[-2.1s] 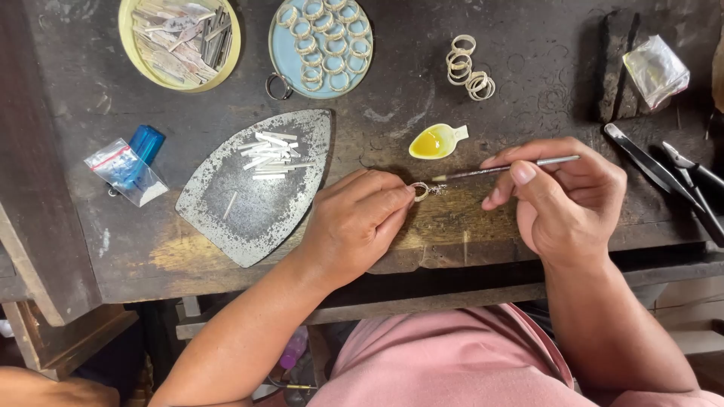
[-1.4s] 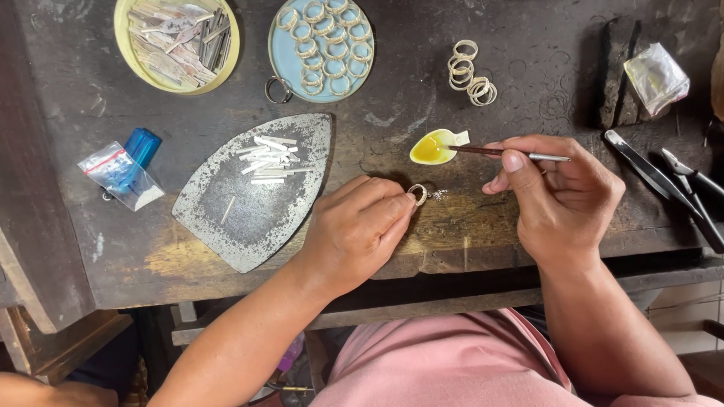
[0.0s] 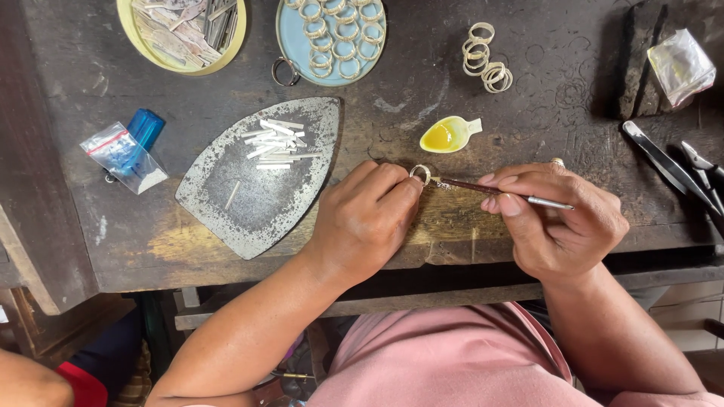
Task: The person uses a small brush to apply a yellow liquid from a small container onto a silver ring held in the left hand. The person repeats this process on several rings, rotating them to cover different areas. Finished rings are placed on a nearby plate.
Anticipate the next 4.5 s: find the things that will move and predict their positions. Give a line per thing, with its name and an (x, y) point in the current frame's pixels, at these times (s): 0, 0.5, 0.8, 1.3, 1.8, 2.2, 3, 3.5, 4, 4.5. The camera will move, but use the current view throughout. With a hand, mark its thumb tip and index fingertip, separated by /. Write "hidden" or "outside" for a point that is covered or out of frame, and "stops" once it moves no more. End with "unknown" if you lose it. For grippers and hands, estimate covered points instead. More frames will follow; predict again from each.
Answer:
small brown-handled brush: (502, 192) (502, 193) (508, 192) (512, 169) stops
right hand: (503, 191)/(504, 186) (502, 192)/(503, 190) (518, 198)/(512, 188) (518, 159)/(514, 163) (516, 163)/(512, 166) (517, 164)/(512, 168) (520, 169)/(507, 166) (524, 172)/(509, 163) (522, 180)/(510, 164) (522, 178)/(511, 166)

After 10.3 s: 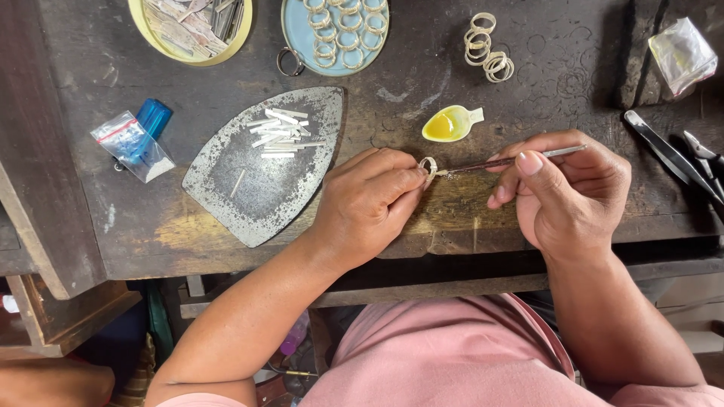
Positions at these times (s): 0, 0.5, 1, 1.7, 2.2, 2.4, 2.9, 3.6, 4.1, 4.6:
right hand: (521, 159)/(515, 157) (521, 158)/(513, 157) (525, 159)/(517, 157) (540, 155)/(524, 160) (531, 170)/(520, 168) (527, 169)/(517, 167) (527, 169)/(517, 167) (532, 165)/(518, 163) (536, 164)/(522, 162) (527, 169)/(518, 170)

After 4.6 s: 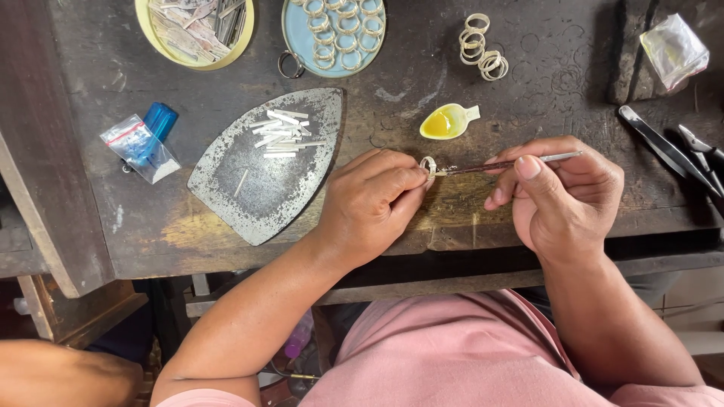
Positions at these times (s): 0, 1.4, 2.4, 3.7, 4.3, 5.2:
silver ring: (428, 168) (417, 158) (422, 161) stops
left hand: (427, 174)/(422, 181) (417, 165)/(413, 169) (424, 169)/(419, 176) stops
right hand: (522, 162)/(514, 163) (502, 154)/(503, 156) (516, 158)/(503, 153) (517, 158)/(506, 155) (518, 158)/(508, 158) (519, 155)/(511, 159)

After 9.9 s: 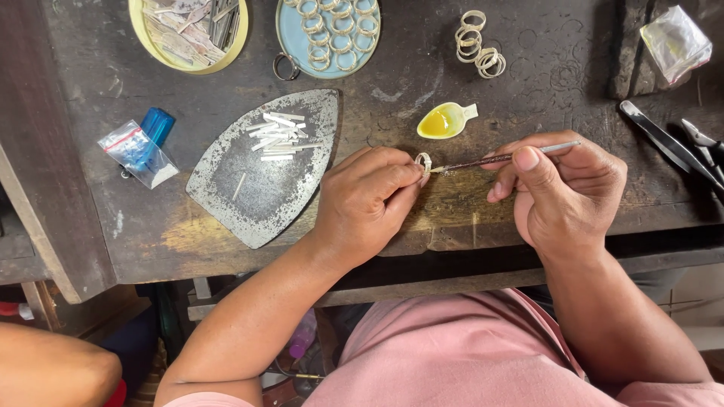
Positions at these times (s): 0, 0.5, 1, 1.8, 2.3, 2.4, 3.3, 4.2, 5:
right hand: (520, 152)/(512, 157) (520, 152)/(514, 156) (531, 151)/(521, 161) (523, 155)/(512, 157) (523, 157)/(511, 156) (526, 156)/(512, 158) (526, 156)/(513, 156) (519, 153)/(509, 156) (538, 155)/(523, 157)

